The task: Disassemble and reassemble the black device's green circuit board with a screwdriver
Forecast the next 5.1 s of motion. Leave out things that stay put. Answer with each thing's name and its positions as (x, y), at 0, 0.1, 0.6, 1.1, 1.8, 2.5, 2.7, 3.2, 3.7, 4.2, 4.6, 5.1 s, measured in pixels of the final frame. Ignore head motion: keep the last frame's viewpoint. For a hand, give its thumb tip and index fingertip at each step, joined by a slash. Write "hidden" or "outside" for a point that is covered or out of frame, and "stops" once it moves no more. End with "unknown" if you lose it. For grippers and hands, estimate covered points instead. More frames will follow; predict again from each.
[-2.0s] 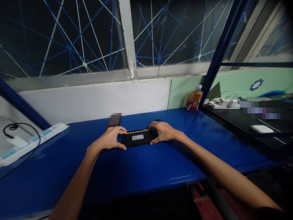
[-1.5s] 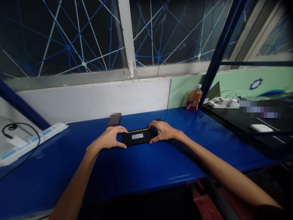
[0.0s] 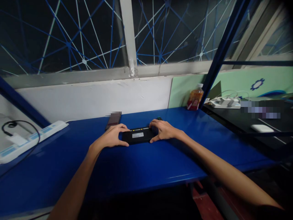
left hand: (128, 145)/(131, 132) (128, 145)/(131, 131) (128, 144)/(131, 132) (128, 144)/(131, 132) (126, 144)/(126, 134) (125, 147)/(125, 134) (125, 146)/(125, 134) (125, 146)/(125, 134) (126, 146)/(125, 134) (126, 145)/(128, 130) (137, 146)/(139, 127) (142, 149)/(142, 132)
right hand: (151, 143)/(151, 129) (151, 143)/(151, 129) (151, 143)/(150, 128) (151, 143)/(149, 129) (152, 143)/(151, 130) (152, 146)/(152, 131) (152, 146)/(152, 132) (152, 146)/(151, 131) (152, 145)/(151, 131) (151, 144)/(150, 129) (156, 121)/(159, 116) (158, 116)/(161, 117)

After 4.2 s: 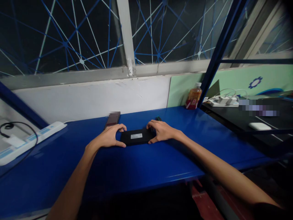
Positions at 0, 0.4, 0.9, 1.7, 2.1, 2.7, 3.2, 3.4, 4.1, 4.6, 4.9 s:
green and black screwdriver: (159, 120) (159, 120) (164, 119) (157, 112) (155, 114) (156, 111) (159, 108) (158, 109) (156, 108) (158, 107) hidden
left hand: (125, 145)/(127, 130) (136, 145)/(137, 127) (141, 148)/(141, 132) (150, 144)/(148, 134) (149, 143)/(148, 134) (150, 133)/(149, 132) (150, 131)/(148, 133) (150, 131)/(147, 133) (149, 131)/(147, 132) stops
right hand: (150, 144)/(148, 129) (154, 121)/(158, 115) (157, 116)/(159, 117) (155, 113)/(156, 110) (155, 113)/(156, 110) (157, 109)/(159, 108) stops

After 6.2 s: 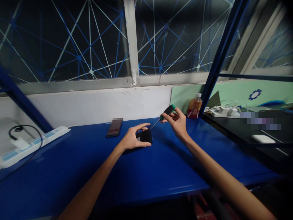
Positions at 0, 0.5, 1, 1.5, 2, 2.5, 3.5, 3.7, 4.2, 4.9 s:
black rectangular device with white label: (138, 139) (138, 139) (138, 139) (138, 140) (137, 140) (137, 153) (136, 151) (136, 148) (134, 147) (134, 147)
green and black screwdriver: (163, 117) (165, 118) (165, 119) (164, 120) (161, 120) (160, 123) (162, 123) (162, 123) (161, 124) (159, 125)
left hand: (150, 144)/(151, 124) (150, 143)/(150, 124) (149, 143)/(150, 125) (150, 145)/(150, 126) (148, 146)/(151, 128) (148, 142)/(151, 133) (149, 163)/(150, 144) (148, 160)/(148, 142) (152, 141)/(150, 136) (149, 139)/(148, 139)
right hand: (165, 114)/(168, 112) (166, 113)/(170, 108) (171, 111)/(170, 107) (166, 113)/(168, 109) (164, 115)/(166, 110) (161, 117)/(165, 114) (162, 118)/(165, 115) (163, 117)/(165, 115) (162, 116)/(165, 114) (160, 118)/(163, 115)

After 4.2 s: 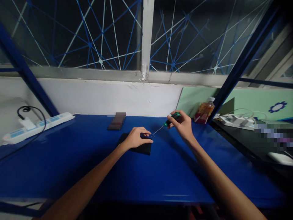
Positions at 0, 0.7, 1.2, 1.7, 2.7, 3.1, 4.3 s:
black rectangular device with white label: (135, 144) (134, 144) (134, 144) (135, 144) (137, 135) stops
left hand: (154, 141)/(153, 136) (151, 138)/(150, 138) (151, 138)/(151, 139) (153, 151)/(154, 134) (149, 144)/(151, 128) stops
right hand: (169, 117)/(172, 115) (167, 118)/(170, 115) (165, 120)/(168, 116) (167, 119)/(170, 115) (174, 113)/(178, 111) (173, 114)/(177, 111) (172, 116)/(175, 110)

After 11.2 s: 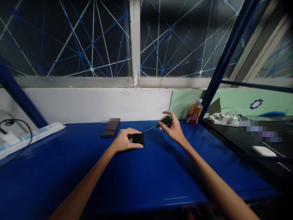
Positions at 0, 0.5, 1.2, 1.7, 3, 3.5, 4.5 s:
black rectangular device with white label: (130, 141) (131, 144) (133, 145) (135, 145) (131, 142) (129, 144) (128, 145)
green and black screwdriver: (158, 125) (158, 126) (159, 126) (162, 126) (164, 123) (160, 129) (158, 129)
left hand: (142, 147)/(142, 134) (143, 149)/(143, 136) (144, 151)/(145, 137) (147, 150)/(147, 137) (143, 147)/(142, 134) (141, 150)/(143, 135) (145, 145)/(145, 141)
right hand: (160, 123)/(163, 114) (160, 123)/(163, 115) (160, 122)/(163, 115) (163, 121)/(166, 114) (166, 117)/(168, 116) (160, 123)/(161, 122) (159, 122)/(160, 121)

